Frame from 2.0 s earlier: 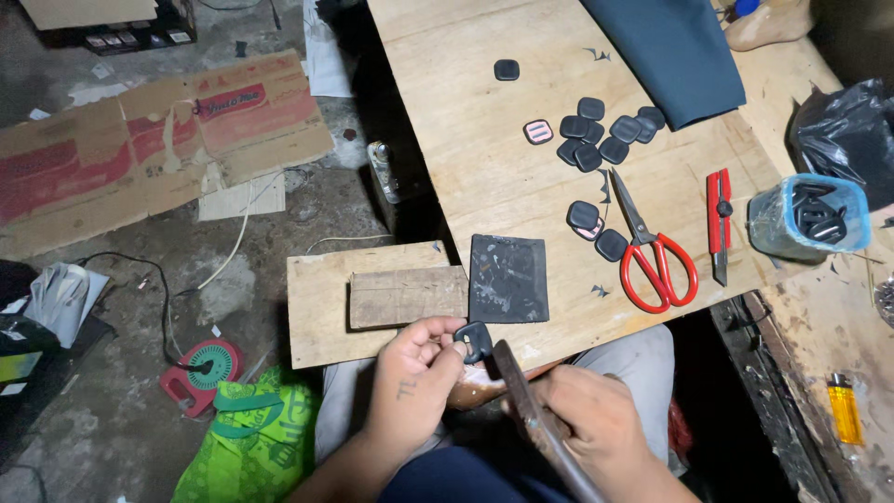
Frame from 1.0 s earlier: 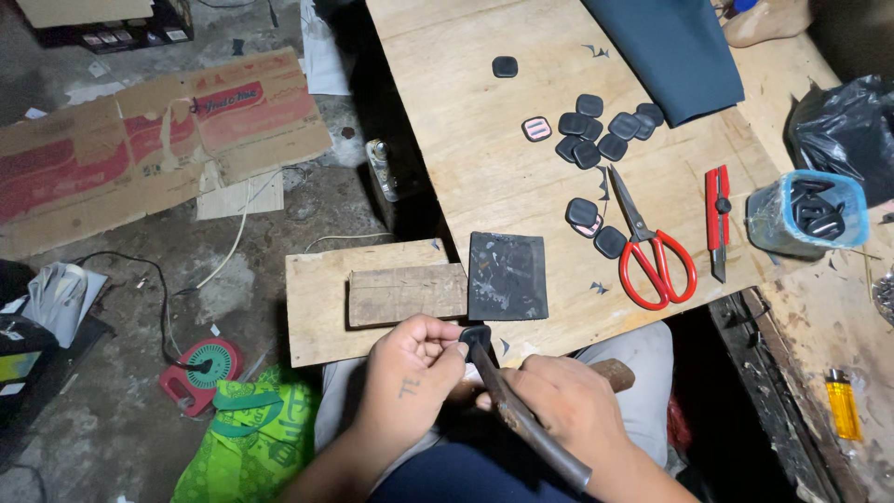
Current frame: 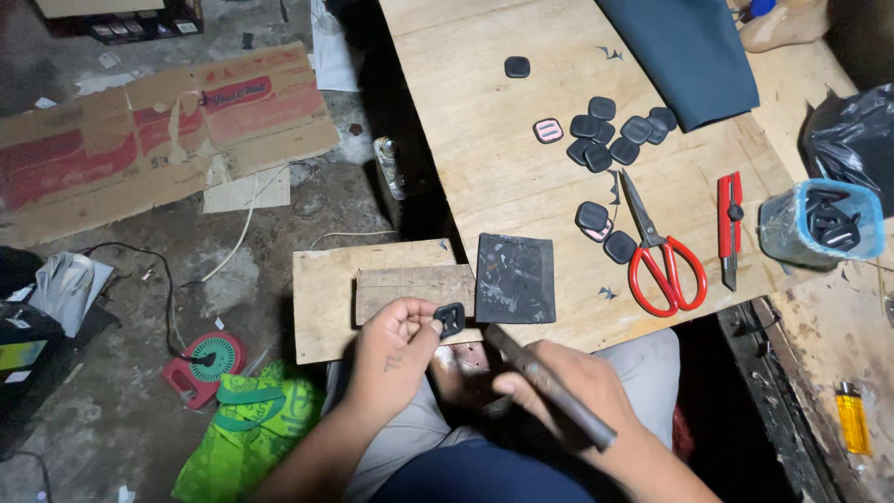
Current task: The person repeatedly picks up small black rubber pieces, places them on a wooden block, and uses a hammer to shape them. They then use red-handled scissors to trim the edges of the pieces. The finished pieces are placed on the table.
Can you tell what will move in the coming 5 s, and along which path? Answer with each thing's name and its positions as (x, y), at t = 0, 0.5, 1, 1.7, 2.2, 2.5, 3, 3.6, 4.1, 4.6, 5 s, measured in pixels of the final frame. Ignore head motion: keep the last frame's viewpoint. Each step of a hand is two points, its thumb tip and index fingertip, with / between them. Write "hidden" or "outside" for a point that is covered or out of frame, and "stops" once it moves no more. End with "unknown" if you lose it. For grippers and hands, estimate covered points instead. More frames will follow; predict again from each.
black slotted rubber buckle: (450, 320) (427, 292) (427, 291) (420, 296) (425, 292) (422, 293) (420, 290) (427, 283) (454, 319) (474, 349) (461, 327)
wooden-handled hammer: (542, 387) (504, 309) (491, 301) (476, 299) (470, 305) (459, 303) (455, 305) (519, 308) (527, 388) (533, 378) (536, 390)
left hand: (438, 325)/(441, 312) (422, 314)/(421, 295) (430, 314)/(435, 295) (426, 312)/(413, 280) (419, 313)/(408, 280) (421, 313)/(410, 279) (423, 314)/(412, 274) (422, 296)/(417, 273) (457, 327)/(459, 302) (461, 350)/(476, 332) (444, 327)/(457, 307)
right hand: (502, 386)/(528, 372) (502, 336)/(509, 311) (490, 325)/(487, 296) (484, 330)/(476, 304) (474, 341)/(464, 309) (453, 328)/(457, 306) (452, 332)/(452, 301) (521, 344)/(529, 301) (508, 393)/(508, 354) (501, 396)/(495, 365) (514, 392)/(515, 368)

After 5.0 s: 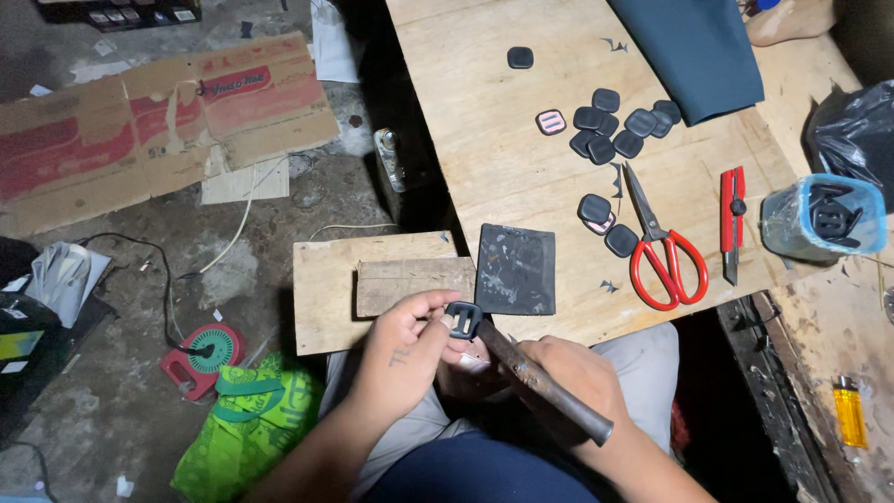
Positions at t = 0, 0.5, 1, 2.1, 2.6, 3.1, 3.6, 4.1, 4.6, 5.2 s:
black slotted rubber buckle: (462, 320) (473, 332) (482, 339) (474, 350) (472, 343) (466, 345) (423, 281) (420, 274) (424, 275) (430, 278)
wooden-handled hammer: (538, 383) (517, 397) (525, 379) (520, 393) (519, 394) (510, 393) (513, 290) (456, 292) (466, 287) (465, 285)
left hand: (445, 320)/(459, 299) (458, 330)/(473, 313) (466, 344)/(483, 320) (461, 349)/(478, 338) (459, 348)/(471, 332) (450, 345)/(462, 327) (419, 309)/(421, 297) stops
right hand: (516, 385)/(517, 361) (500, 396)/(494, 363) (491, 385)/(497, 366) (495, 393)/(503, 375) (494, 397)/(500, 373) (484, 397)/(494, 378) (515, 325)/(524, 282) (473, 323)/(445, 273) (478, 317)/(467, 287) (476, 325)/(454, 269)

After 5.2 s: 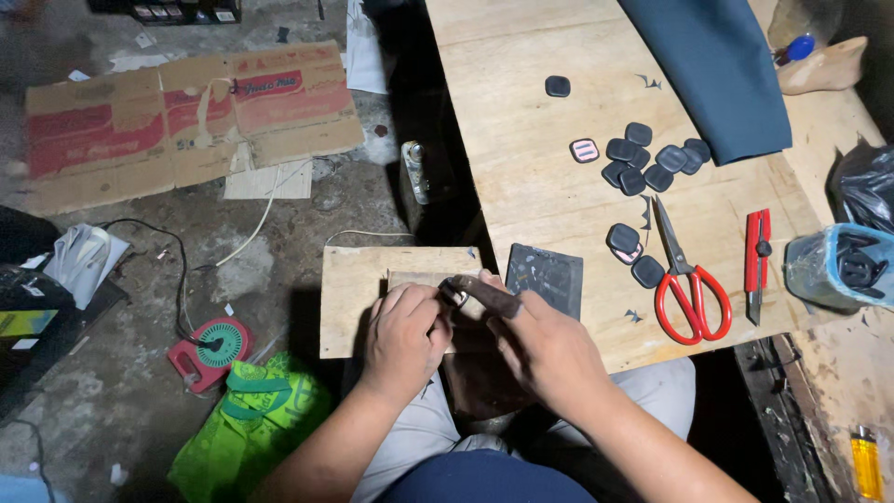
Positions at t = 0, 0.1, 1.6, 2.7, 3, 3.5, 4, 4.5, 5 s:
black slotted rubber buckle: (454, 292) (452, 292) (451, 293) (516, 351) (513, 352) (490, 357) (483, 359) (491, 343) (482, 332)
wooden-handled hammer: (490, 302) (488, 320) (514, 301) (572, 317) (572, 317) (564, 309) (595, 348) (594, 357) (589, 347)
left hand: (442, 316)/(439, 310) (441, 319)/(442, 308) (452, 317)/(446, 305) (496, 352)/(504, 337) (496, 358)/(501, 331) (499, 364)/(510, 356) (495, 365)/(504, 361) (497, 338)/(503, 336) (487, 333)/(480, 305)
right hand: (498, 343)/(481, 285) (494, 354)/(478, 298) (524, 333)/(522, 277) (542, 361)/(531, 347) (535, 368)/(533, 346) (572, 344)/(592, 307) (607, 400)/(611, 336) (590, 396)/(594, 350) (589, 387)/(582, 338)

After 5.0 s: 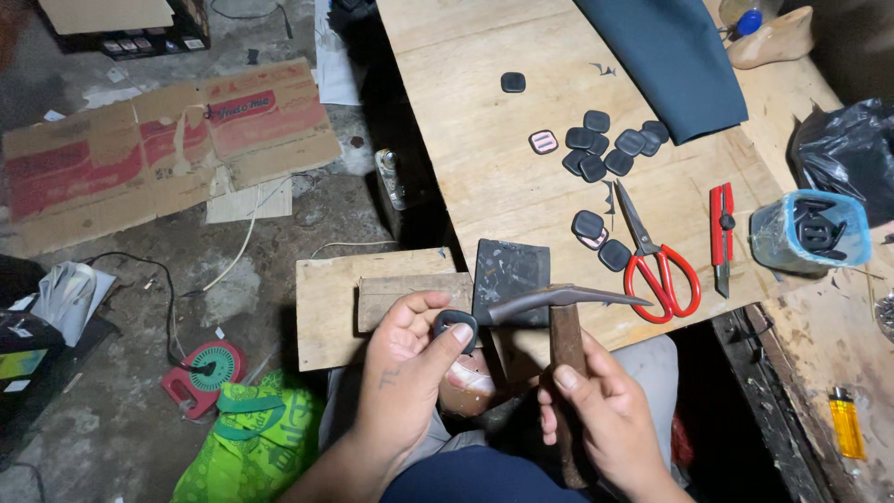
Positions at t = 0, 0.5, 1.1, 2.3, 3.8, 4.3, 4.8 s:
black slotted rubber buckle: (455, 330) (459, 351) (462, 357) (469, 324) hidden hidden hidden
wooden-handled hammer: (566, 335) (598, 332) (572, 344) (540, 279) (562, 287) stops
black rubber piece with pink underside: (543, 141) (543, 141) (543, 141) (543, 141) (543, 141) (545, 140) (505, 286)
left hand: (459, 330)/(451, 303) (463, 346)/(451, 316) (469, 350)/(457, 322) (453, 326)/(462, 302) (407, 280)/(400, 264) (410, 279)/(403, 263) (424, 283)/(421, 269)
right hand: (566, 374)/(558, 327) (590, 380)/(590, 319) (585, 386)/(582, 327) (542, 328)/(550, 289) (541, 192)/(550, 166) (553, 140)/(552, 139) (521, 285)/(506, 273)

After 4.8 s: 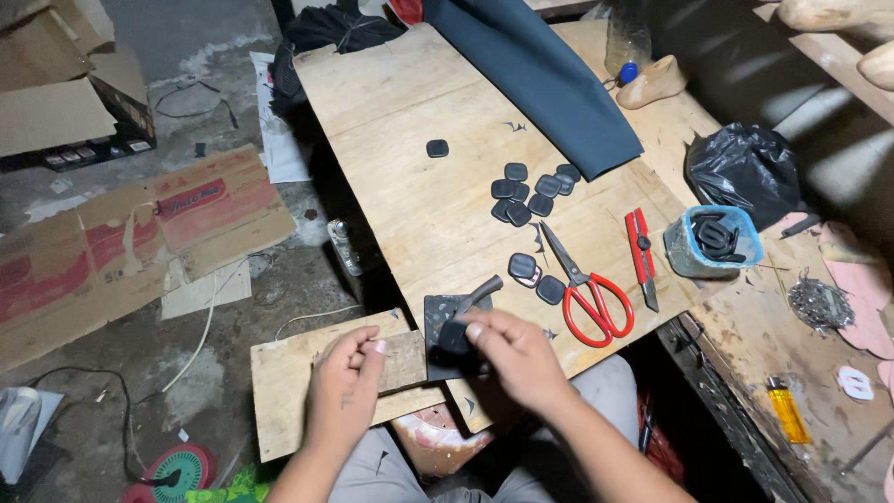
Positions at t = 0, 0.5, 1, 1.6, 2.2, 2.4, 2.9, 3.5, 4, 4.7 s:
black rubber piece with pink underside: (454, 337) (438, 383) (408, 350) (403, 357) (399, 362) (401, 369) (403, 369) (395, 367) (396, 378) (390, 367)
red-handled scissors: (580, 281) (581, 279) (508, 402) (479, 429) (471, 438) (467, 443) (468, 443) (471, 440) stops
left hand: (381, 346)/(378, 332) (429, 391)/(434, 358) (397, 353)/(396, 338) (390, 359)/(394, 345) (391, 366)/(393, 354) (390, 374)/(394, 363) (392, 375)/(396, 363) (382, 365)/(392, 347) (383, 370)/(400, 358) (378, 364)/(385, 346)
right hand: (473, 331)/(458, 322) (585, 309)/(604, 282) (514, 426)/(503, 411) (498, 447)/(471, 458) (480, 464)/(467, 466) (476, 465)/(475, 478) (477, 468)/(489, 482) (485, 457)/(467, 470) (482, 462)/(470, 473) (486, 469)/(495, 478)

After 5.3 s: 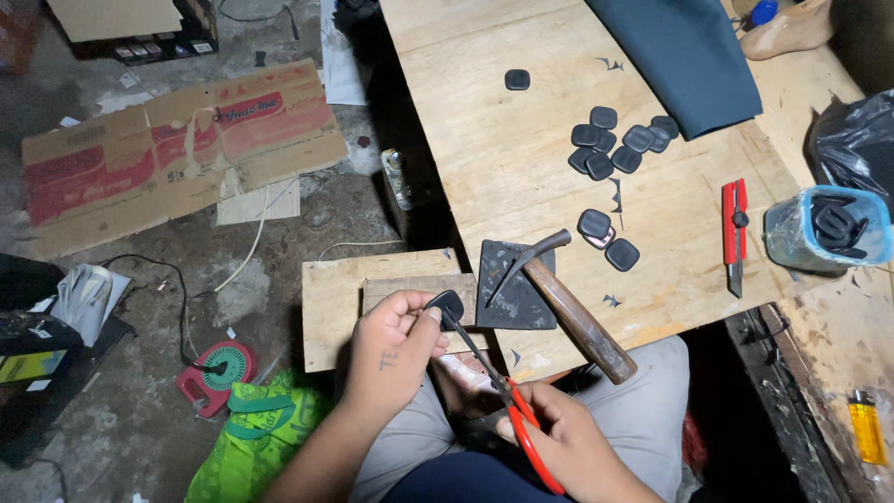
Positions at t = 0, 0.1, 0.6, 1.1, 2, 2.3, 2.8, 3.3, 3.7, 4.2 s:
left hand: (435, 315)/(441, 306) (434, 314)/(441, 306) (438, 313)/(443, 311) (436, 318)/(443, 312) (444, 312)/(443, 314) (448, 316)/(449, 323) (447, 319)/(452, 321) (427, 305)/(434, 300) (425, 306)/(432, 309) (437, 310)/(446, 321)
right hand: (504, 430)/(505, 410) (503, 429)/(504, 405) (519, 422)/(508, 405) (519, 421)/(509, 407) (504, 422)/(510, 391) (511, 425)/(506, 409) (513, 422)/(508, 413) (514, 424)/(497, 412) (522, 419)/(493, 417) (518, 418)/(496, 417)

